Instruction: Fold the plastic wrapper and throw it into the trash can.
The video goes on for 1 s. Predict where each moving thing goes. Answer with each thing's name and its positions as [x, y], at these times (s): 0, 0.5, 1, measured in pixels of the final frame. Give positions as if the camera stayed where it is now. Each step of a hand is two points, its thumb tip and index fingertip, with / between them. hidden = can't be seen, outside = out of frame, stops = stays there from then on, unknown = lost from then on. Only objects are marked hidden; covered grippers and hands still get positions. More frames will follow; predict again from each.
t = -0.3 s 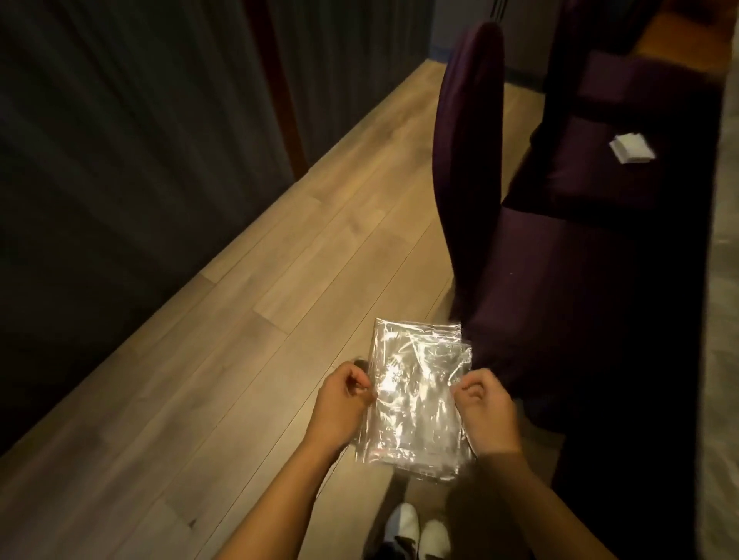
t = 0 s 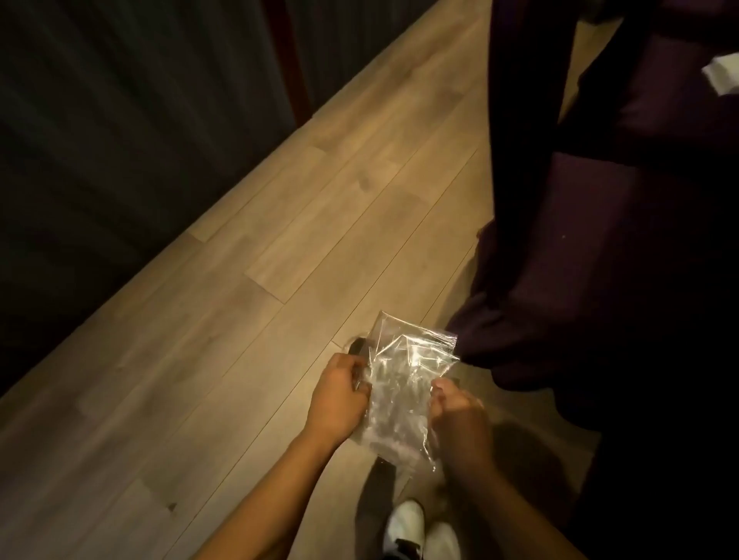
clear plastic wrapper: [404, 387] [375, 390] [378, 389]
left hand: [364, 379]/[367, 359] [357, 388]/[362, 370] [364, 399]/[359, 392]
right hand: [436, 397]/[425, 394] [387, 397]/[387, 384] [380, 403]/[387, 388]

